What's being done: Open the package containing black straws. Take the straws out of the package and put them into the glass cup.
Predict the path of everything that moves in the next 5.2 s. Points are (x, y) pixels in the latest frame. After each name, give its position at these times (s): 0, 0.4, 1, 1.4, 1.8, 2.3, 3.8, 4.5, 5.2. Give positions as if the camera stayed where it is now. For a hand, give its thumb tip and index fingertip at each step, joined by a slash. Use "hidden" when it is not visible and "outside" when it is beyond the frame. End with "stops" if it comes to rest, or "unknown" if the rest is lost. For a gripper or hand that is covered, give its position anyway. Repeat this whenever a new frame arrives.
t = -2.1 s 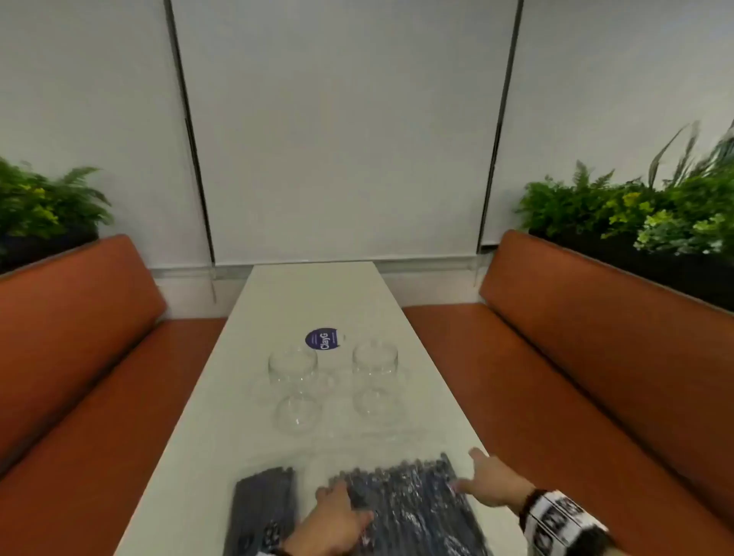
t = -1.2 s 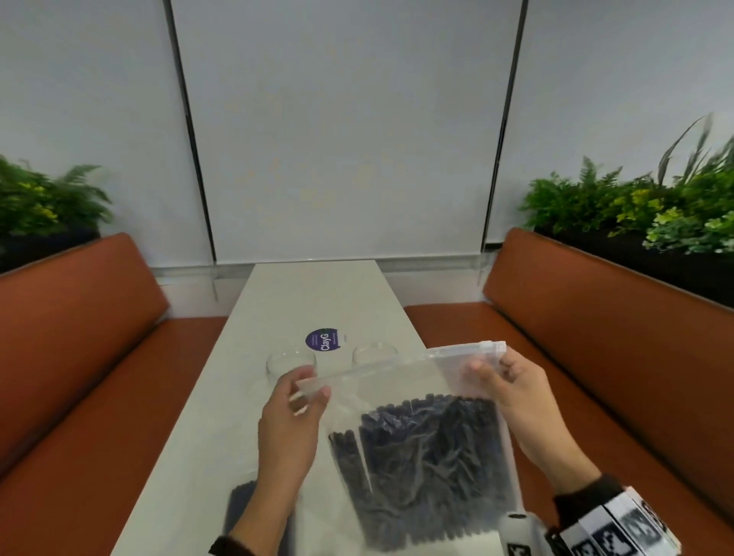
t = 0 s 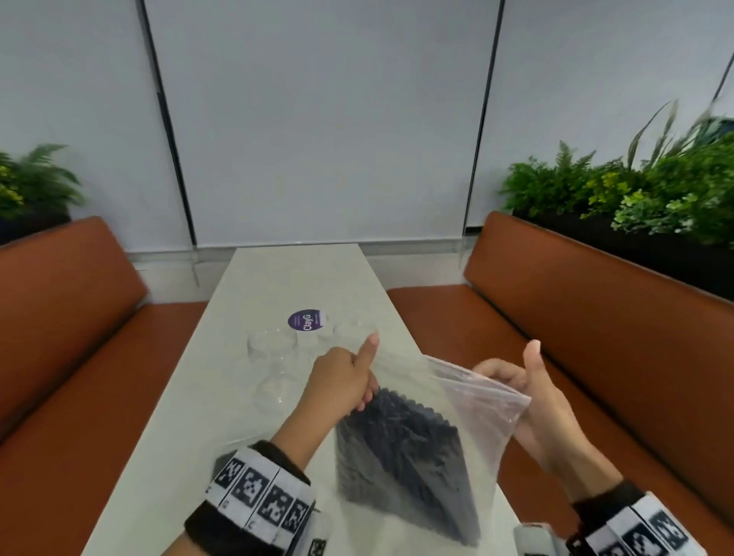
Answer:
wide clear zip bag: (419, 441) (418, 453) (393, 436) (401, 425) (412, 440) (405, 420) (393, 448) (390, 482) (393, 463)
bundle of thick black straws: (407, 464) (406, 470) (392, 448) (404, 436) (411, 443) (405, 422) (384, 423) (396, 454) (403, 422)
left hand: (379, 334)/(380, 389) (375, 352)/(388, 363) (352, 352)/(356, 353) (357, 371)/(365, 383) (350, 390)/(359, 400) (351, 370)/(358, 381) (331, 416)/(338, 413) (350, 441)/(372, 445) (383, 451)/(369, 408)
right hand: (523, 342)/(467, 388) (407, 367)/(405, 372) (405, 348)/(404, 357) (423, 359)/(409, 370) (416, 384)/(415, 395) (451, 387)/(429, 378) (420, 377)/(403, 390) (426, 420)/(408, 431) (411, 467)/(409, 398)

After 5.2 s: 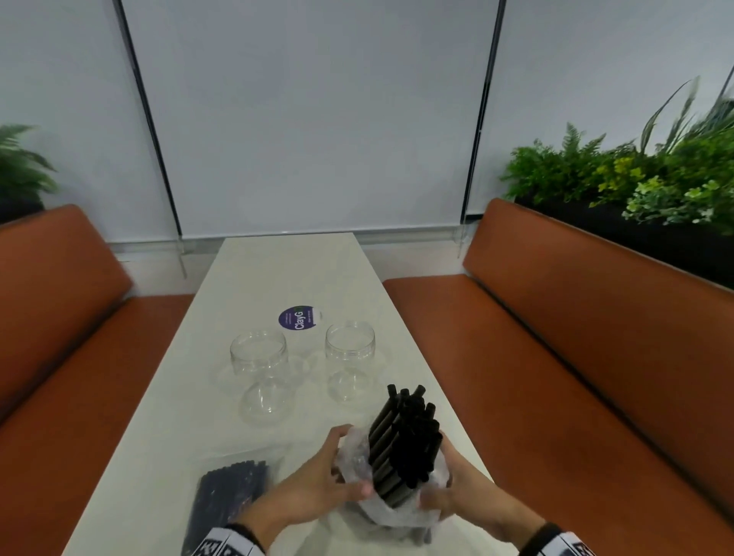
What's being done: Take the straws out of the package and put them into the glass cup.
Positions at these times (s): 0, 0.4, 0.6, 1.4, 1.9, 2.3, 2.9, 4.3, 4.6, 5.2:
wide clear zip bag: (393, 495) (404, 521) (409, 506) (412, 545) (407, 523) (402, 524) (404, 480) (246, 262) (240, 249) (247, 289)
bundle of thick black straws: (404, 447) (406, 471) (403, 450) (408, 477) (411, 462) (406, 461) (413, 510) (256, 311) (248, 276) (252, 306)
left hand: (382, 486)/(366, 427) (411, 548)/(377, 425) (415, 510)/(384, 414) (425, 538)/(393, 461) (389, 492)/(381, 442) (409, 516)/(378, 429) (373, 511)/(385, 457) (256, 293)/(247, 280) (254, 286)/(235, 265) (265, 326)/(259, 309)
right hand: (413, 499)/(411, 418) (425, 519)/(414, 425) (430, 516)/(417, 398) (438, 542)/(411, 437) (432, 511)/(409, 444) (417, 508)/(411, 420) (458, 472)/(420, 445) (251, 323)/(253, 306) (246, 305)/(246, 275) (255, 326)/(259, 297)

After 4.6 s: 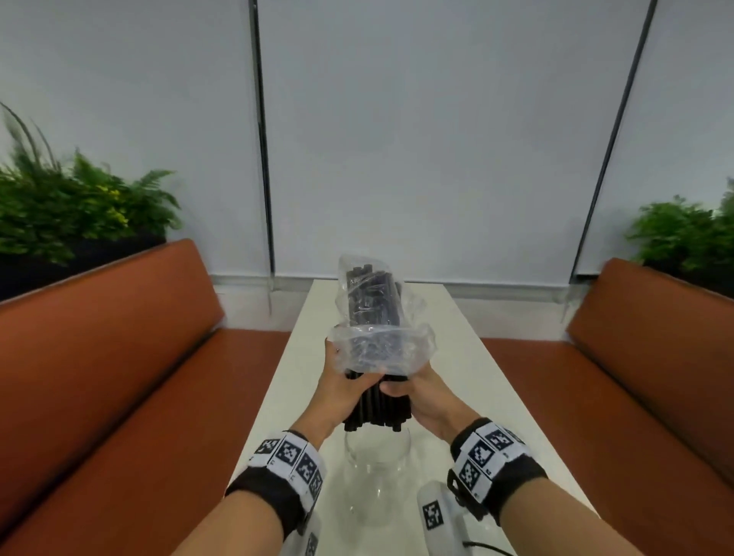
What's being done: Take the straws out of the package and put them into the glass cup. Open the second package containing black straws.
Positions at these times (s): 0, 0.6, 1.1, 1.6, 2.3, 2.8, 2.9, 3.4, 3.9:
wide clear zip bag: (378, 321) (383, 370) (386, 395) (395, 397) (410, 335) outside outside hidden hidden
bundle of thick black straws: (376, 350) (376, 386) (378, 422) (382, 450) (400, 496) stops
left hand: (388, 367)/(362, 334) (399, 422)/(381, 390) (377, 441)/(380, 413) (380, 459)/(373, 389) (392, 358)/(371, 312) outside/(426, 513) outside outside outside
right hand: (376, 390)/(374, 348) (380, 415)/(383, 376) (416, 456)/(408, 371) (390, 444)/(413, 365) (412, 349)/(426, 301) (571, 548)/(543, 460) outside outside outside

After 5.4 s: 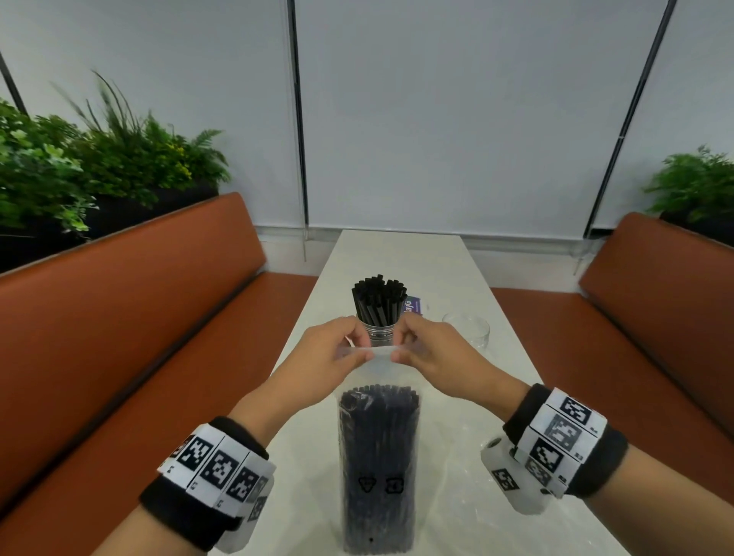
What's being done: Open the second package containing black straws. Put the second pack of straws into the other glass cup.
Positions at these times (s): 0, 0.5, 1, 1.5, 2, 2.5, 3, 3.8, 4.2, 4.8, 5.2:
narrow clear plastic bag: (380, 455) (380, 430) (381, 439) (388, 411) (379, 396) (421, 318) (574, 235) (547, 276) (529, 267) (485, 274) (480, 277)
bundle of thin black straws: (380, 468) (379, 452) (378, 457) (390, 446) (380, 428) (415, 338) (591, 227) (554, 266) (532, 260) (485, 289) (481, 302)
left hand: (375, 348)/(372, 345) (374, 319)/(370, 322) (383, 307)/(384, 335) (339, 310)/(345, 309) (358, 295)/(353, 321) (459, 220)/(448, 222) (447, 237)/(463, 229) (489, 343)/(448, 298) (487, 349)/(451, 299) (488, 347)/(457, 302) (489, 349)/(457, 303)
right hand: (387, 349)/(393, 345) (394, 322)/(402, 330) (377, 346)/(383, 318) (419, 318)/(405, 307) (420, 297)/(410, 269) (455, 313)/(407, 368) (615, 210)/(585, 216) (541, 259)/(562, 264) (514, 251)/(559, 250) (480, 259)/(509, 233) (482, 262)/(493, 242)

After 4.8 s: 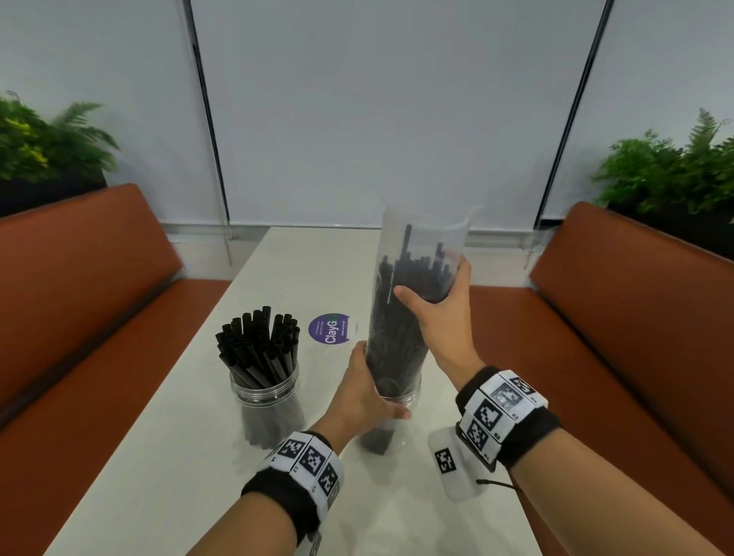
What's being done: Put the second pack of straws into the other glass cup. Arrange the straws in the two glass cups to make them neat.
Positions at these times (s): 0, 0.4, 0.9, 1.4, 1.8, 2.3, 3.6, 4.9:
bundle of thick black straws: (264, 376) (264, 376) (264, 376) (264, 376) (264, 376) (264, 376) (245, 385) (257, 363)
narrow clear plastic bag: (409, 304) (405, 308) (386, 296) (385, 279) (400, 308) (415, 151) (285, 505) (285, 505)
bundle of thin black straws: (401, 338) (395, 360) (389, 376) (392, 385) (389, 393) (390, 367) stops
left hand: (415, 410)/(377, 341) (416, 415)/(376, 343) (409, 356)/(371, 306) (401, 347)/(375, 289) (400, 367)/(380, 310) (382, 207)/(358, 125) (238, 398)/(202, 348) (272, 377)/(273, 328)
right hand: (396, 290)/(438, 249) (400, 293)/(415, 262) (377, 317)/(388, 280) (380, 309)/(378, 285) (392, 323)/(383, 312) (424, 105)/(435, 76) (215, 411)/(290, 352) (241, 370)/(263, 316)

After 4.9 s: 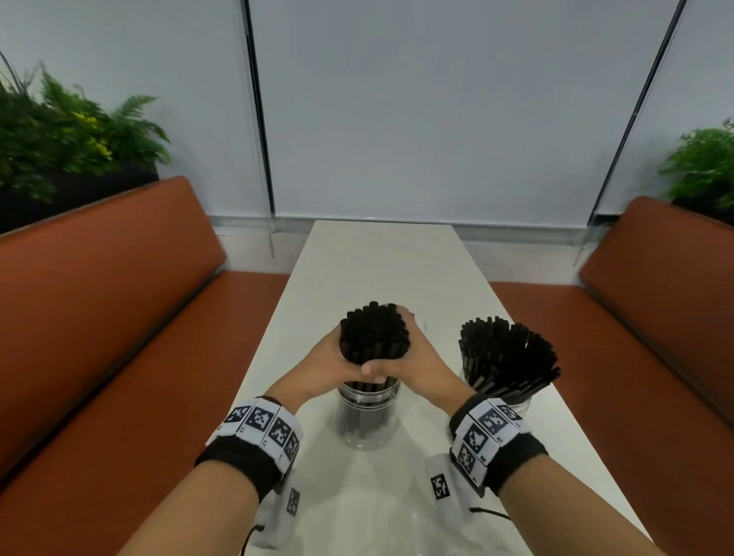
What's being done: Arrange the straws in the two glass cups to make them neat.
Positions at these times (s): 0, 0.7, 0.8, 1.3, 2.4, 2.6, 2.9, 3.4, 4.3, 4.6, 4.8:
bundle of thick black straws: (372, 365) (372, 370) (373, 373) (376, 358) (375, 375) (378, 375) (379, 371) (374, 373) (378, 371) (388, 376) (388, 376)
left hand: (383, 379)/(377, 328) (377, 379)/(373, 331) (377, 389)/(369, 333) (385, 346)/(375, 314) (383, 406)/(378, 338) (381, 408)/(374, 335) (388, 398)/(383, 334) (379, 396)/(369, 331) (375, 406)/(359, 329) (384, 342)/(366, 302) (488, 443)/(464, 405)
right hand: (359, 372)/(372, 316) (362, 379)/(369, 321) (368, 383)/(369, 325) (373, 334)/(376, 303) (370, 396)/(382, 329) (373, 395)/(384, 330) (370, 386)/(381, 332) (386, 387)/(377, 327) (373, 405)/(397, 338) (433, 410)/(425, 368) (578, 463)/(556, 455)

